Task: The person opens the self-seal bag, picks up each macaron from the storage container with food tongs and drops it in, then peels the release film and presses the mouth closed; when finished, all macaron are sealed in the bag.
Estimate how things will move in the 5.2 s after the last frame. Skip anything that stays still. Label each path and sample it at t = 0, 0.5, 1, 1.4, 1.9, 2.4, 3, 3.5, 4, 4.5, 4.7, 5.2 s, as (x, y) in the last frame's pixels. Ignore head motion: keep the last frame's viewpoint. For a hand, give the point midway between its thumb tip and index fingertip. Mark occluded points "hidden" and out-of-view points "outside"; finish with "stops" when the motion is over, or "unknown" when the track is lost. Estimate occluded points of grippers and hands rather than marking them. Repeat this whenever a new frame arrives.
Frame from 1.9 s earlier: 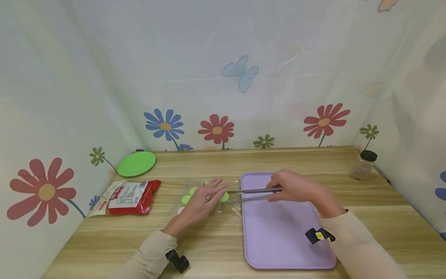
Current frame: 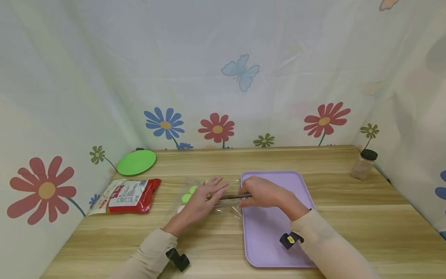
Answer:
metal food tongs: (231, 199) (231, 199) (233, 199) (240, 199) (252, 192) (267, 182) (301, 162) (317, 171) (322, 180) (319, 184) (319, 186) (319, 189)
right hand: (237, 203) (234, 203) (238, 203) (247, 201) (256, 196) (273, 184) (302, 171) (312, 179) (318, 186) (316, 191) (316, 191) (314, 196)

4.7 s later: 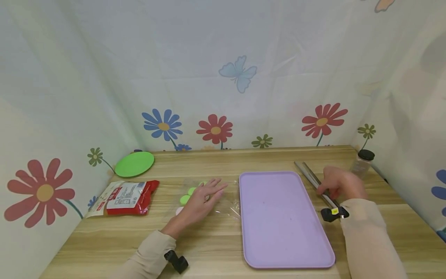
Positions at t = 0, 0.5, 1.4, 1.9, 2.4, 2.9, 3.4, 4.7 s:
metal food tongs: (317, 186) (317, 189) (318, 193) stops
right hand: (314, 191) (312, 196) (311, 195) (298, 167) (266, 166) (233, 199) (220, 209) (220, 218)

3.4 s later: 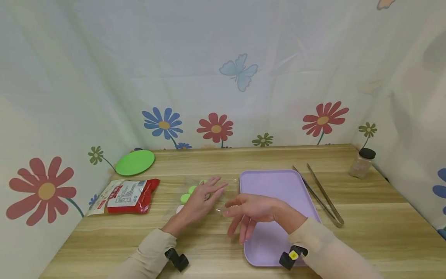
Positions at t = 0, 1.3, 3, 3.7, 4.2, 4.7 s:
clear self-seal bag: (211, 198) (208, 196) (202, 231) stops
left hand: (221, 186) (215, 176) (185, 201) stops

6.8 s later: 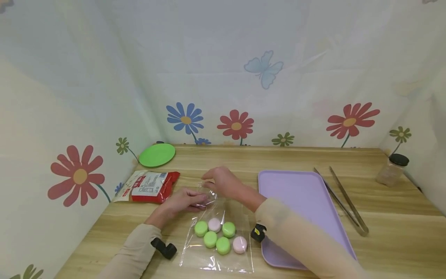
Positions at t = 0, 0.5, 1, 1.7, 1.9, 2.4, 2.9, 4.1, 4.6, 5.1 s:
thin release film strip: hidden hidden hidden (252, 173) (274, 166) (290, 183) (289, 188) hidden hidden hidden
right hand: (199, 180) (195, 190) (200, 181) (251, 166) (268, 170) (285, 187) (288, 196) (288, 179) (292, 174) (297, 170)

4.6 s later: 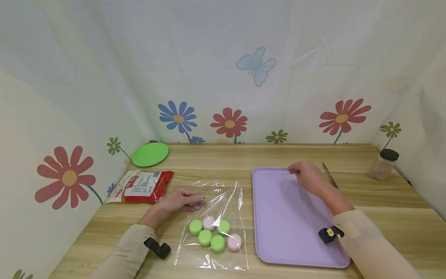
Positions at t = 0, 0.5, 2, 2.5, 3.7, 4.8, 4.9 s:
left hand: (200, 198) (200, 198) (198, 193) (197, 189) (195, 182) stops
right hand: (285, 171) (291, 167) (234, 190) (241, 186) (241, 183) stops

